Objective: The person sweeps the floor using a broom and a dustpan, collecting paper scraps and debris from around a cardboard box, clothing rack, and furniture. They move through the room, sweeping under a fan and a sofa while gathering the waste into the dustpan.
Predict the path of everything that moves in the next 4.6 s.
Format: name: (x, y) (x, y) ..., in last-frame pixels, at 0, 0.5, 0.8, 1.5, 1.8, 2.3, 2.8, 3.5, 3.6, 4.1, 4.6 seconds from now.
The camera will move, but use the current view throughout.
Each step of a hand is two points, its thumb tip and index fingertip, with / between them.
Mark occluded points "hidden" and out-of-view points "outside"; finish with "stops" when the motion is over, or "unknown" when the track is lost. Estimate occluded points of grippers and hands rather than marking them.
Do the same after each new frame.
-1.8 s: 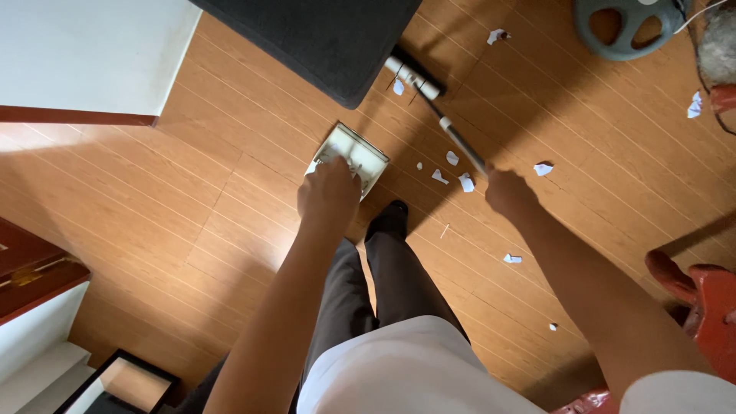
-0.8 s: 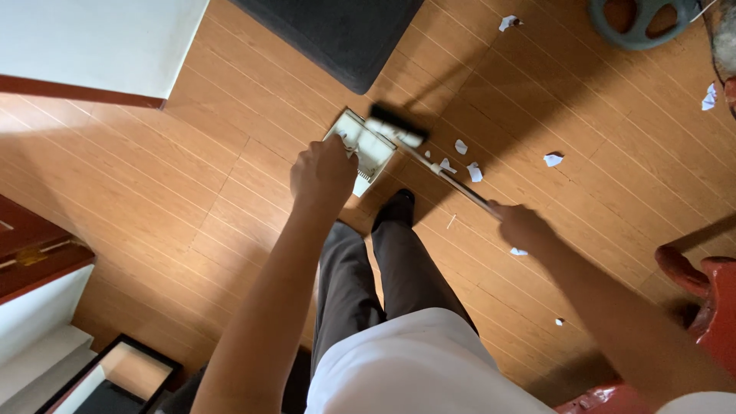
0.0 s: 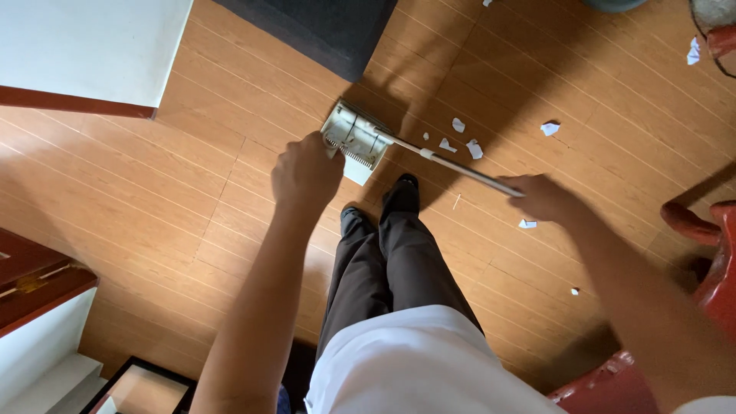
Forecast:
broom with metal handle: (429, 154) (469, 157) (526, 139) (480, 170) (442, 160) (423, 157) (461, 171) (565, 187) (568, 178) (599, 75) (634, 16)
long-handled white dustpan: (354, 144) (366, 150) (405, 120) (411, 95) (394, 95) (383, 97) (387, 94) (466, 82) (481, 74) outside outside
white paper scrap: (458, 125) (458, 125) (458, 125) (458, 125) (458, 125) (458, 125) (458, 125) (521, 146) stops
white paper scrap: (447, 145) (447, 145) (447, 145) (447, 145) (447, 145) (447, 145) (447, 145) (505, 162) stops
white paper scrap: (474, 149) (474, 149) (474, 149) (474, 149) (474, 149) (474, 149) (474, 149) (514, 157) stops
left hand: (341, 151)/(325, 151) (316, 187)/(314, 185) (315, 147)/(309, 148) (357, 101)/(355, 100) (364, 101)/(357, 87) (365, 107)/(358, 90) (325, 104)/(305, 121) (381, 84)/(365, 95) (391, 73)/(374, 86) outside outside
right hand: (510, 203)/(496, 181) (514, 248)/(520, 221) (554, 230)/(559, 209) (502, 246)/(505, 231) (469, 241)/(472, 226) (432, 231)/(439, 214) (486, 258)/(487, 244) (571, 276)/(569, 263) (571, 267)/(568, 255) (591, 173)/(583, 170) (640, 111)/(631, 110)

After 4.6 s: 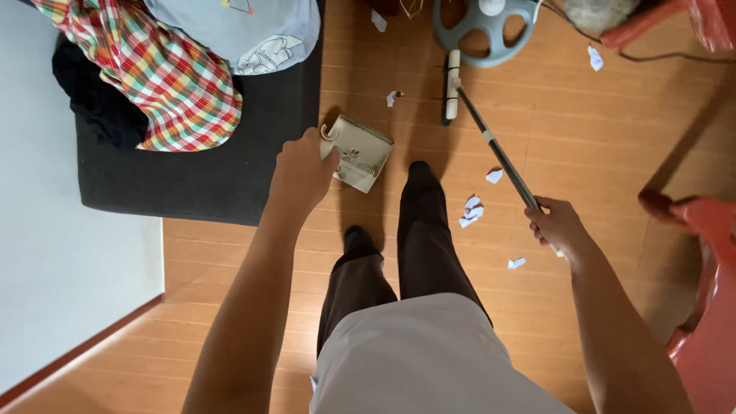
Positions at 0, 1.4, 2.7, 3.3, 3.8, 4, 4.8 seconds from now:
broom with metal handle: (488, 136) (445, 101) (449, 62) (435, 53) (448, 14) (435, 53) (428, 69)
long-handled white dustpan: (358, 154) (368, 106) (356, 101) (356, 91) (348, 76) (347, 83) (342, 89)
crumpled paper scrap: (393, 98) (365, 118) hidden hidden hidden hidden hidden
white paper scrap: (378, 21) (378, 21) (378, 21) (378, 21) (378, 21) (378, 21) (351, 74)
left hand: (335, 150)/(321, 149) (357, 114)/(341, 109) (310, 138)/(304, 138) (315, 149)/(314, 166) (313, 131)/(310, 145) (312, 134)/(311, 151) (311, 137)/(306, 144)
right hand: (527, 212)/(523, 206) (491, 147)/(491, 142) (541, 92)/(533, 92) (523, 55)/(506, 43) (519, 44)/(518, 37) (520, 58)/(505, 51) (514, 72)/(498, 65)

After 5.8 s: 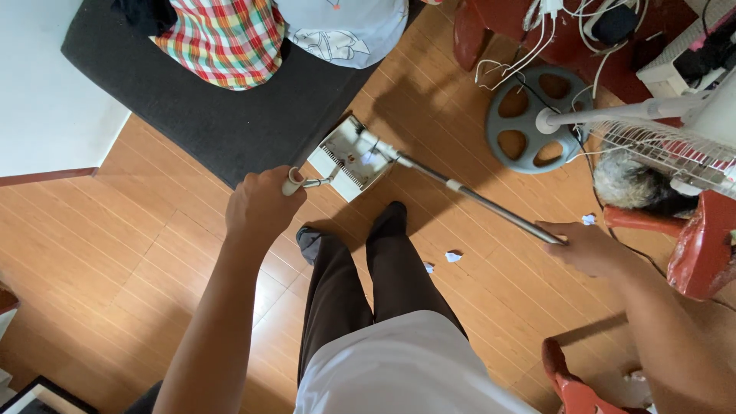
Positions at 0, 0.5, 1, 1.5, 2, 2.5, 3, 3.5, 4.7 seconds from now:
broom with metal handle: (453, 185) (423, 191) (440, 138) (446, 158) (418, 139) (419, 234) (455, 284) (479, 358) (486, 296)
long-handled white dustpan: (348, 161) (345, 165) (347, 150) (350, 165) (351, 162) (362, 182) (407, 208) (506, 258) (565, 240)
left hand: (302, 187)/(297, 180) (310, 190)/(306, 174) (360, 171)/(345, 159) (333, 186)/(323, 168) (331, 188)/(323, 178) (319, 204)/(302, 206) (335, 196)/(328, 186) (500, 205)/(496, 188) (540, 225)/(532, 208)
right hand: (547, 251)/(535, 225) (483, 254)/(472, 232) (462, 220)/(462, 218) (526, 235)/(520, 212) (452, 203)/(454, 199) (468, 325)/(470, 309) (426, 361)/(428, 359) (419, 410)/(414, 406) (462, 391)/(462, 379)

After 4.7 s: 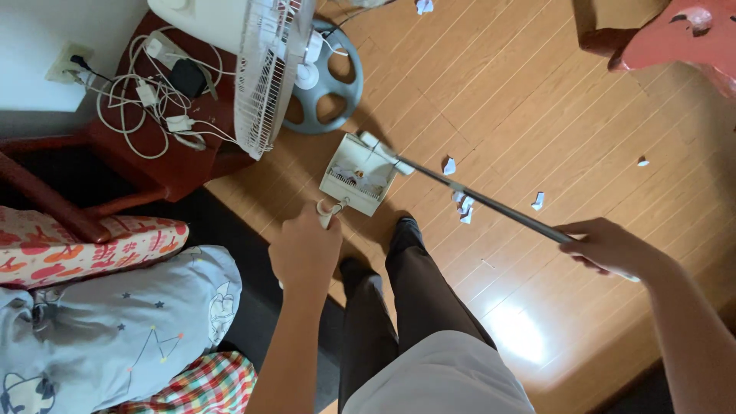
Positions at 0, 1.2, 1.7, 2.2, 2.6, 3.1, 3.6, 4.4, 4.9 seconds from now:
broom with metal handle: (460, 190) (503, 271) (495, 233) (485, 240) (435, 223) (456, 339) (393, 265) (476, 389) (449, 322)
long-handled white dustpan: (359, 176) (393, 222) (437, 210) (446, 200) (437, 205) (416, 210) (412, 194) (451, 254) (473, 272)
white paper scrap: (459, 197) (459, 197) (459, 197) (451, 212) (446, 214) (446, 214) hidden hidden hidden
left hand: (333, 217)/(318, 219) (353, 187)/(345, 178) (403, 183)/(392, 176) (402, 183)/(395, 177) (398, 187)/(388, 178) (405, 149)/(398, 133) (423, 147)/(425, 131) (453, 187)/(447, 169) (436, 226)/(428, 212)
right hand: (561, 251)/(553, 238) (496, 375)/(491, 373) (480, 292)/(486, 286) (499, 335)/(503, 317) (448, 303)/(451, 289) (403, 400)/(413, 397) (356, 326)/(357, 321) outside (407, 378)/(411, 368)

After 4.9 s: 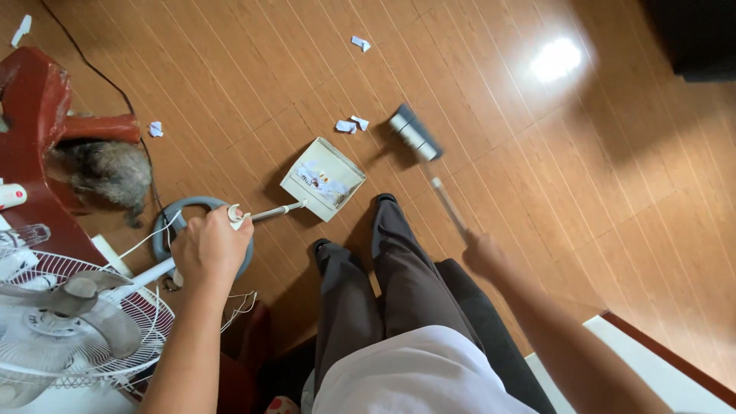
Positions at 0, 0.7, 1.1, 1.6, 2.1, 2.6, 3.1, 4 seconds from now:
broom with metal handle: (436, 183) (399, 214) (435, 171) (392, 180) (404, 113) (367, 131) (334, 147) (274, 84)
long-handled white dustpan: (322, 181) (292, 203) (273, 210) (266, 196) (266, 185) (265, 174) (246, 180) (160, 192)
white paper scrap: (346, 127) (346, 127) (346, 127) (322, 134) (294, 152) hidden hidden hidden
left hand: (247, 218)/(234, 222) (252, 222)/(237, 221) (187, 237)/(176, 233) (221, 211)/(210, 210) (179, 225)/(162, 224) (166, 245)/(155, 242) (176, 231)/(163, 237) (136, 289)/(139, 287)
right hand: (476, 246)/(472, 237) (449, 274)/(445, 263) (502, 240)/(504, 219) (447, 231)/(438, 218) (453, 171)/(447, 158) (464, 153)/(451, 141) (397, 171)/(397, 170) (362, 116)/(362, 108)

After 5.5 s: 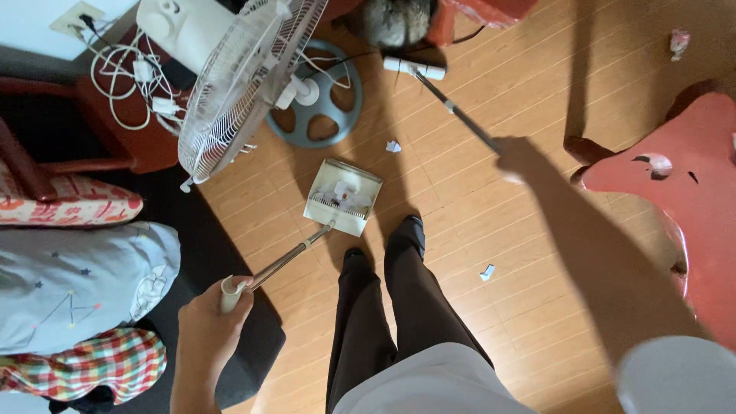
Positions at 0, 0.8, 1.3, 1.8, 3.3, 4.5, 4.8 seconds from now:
broom with metal handle: (450, 105) (469, 171) (413, 245) (376, 262) (494, 368) outside outside
long-handled white dustpan: (342, 200) (304, 241) (288, 254) (301, 261) (529, 341) (602, 361) (680, 354)
crumpled paper scrap: (393, 146) (357, 196) (298, 241) hidden hidden hidden hidden
left hand: (248, 292)/(248, 283) (245, 284)/(241, 271) (247, 273)/(243, 262) (256, 281)/(247, 278) (540, 321)/(544, 312) (633, 292)/(643, 274) outside
right hand: (502, 161)/(493, 141) (488, 236)/(495, 233) (484, 324)/(481, 295) (418, 332)/(416, 307) outside outside outside

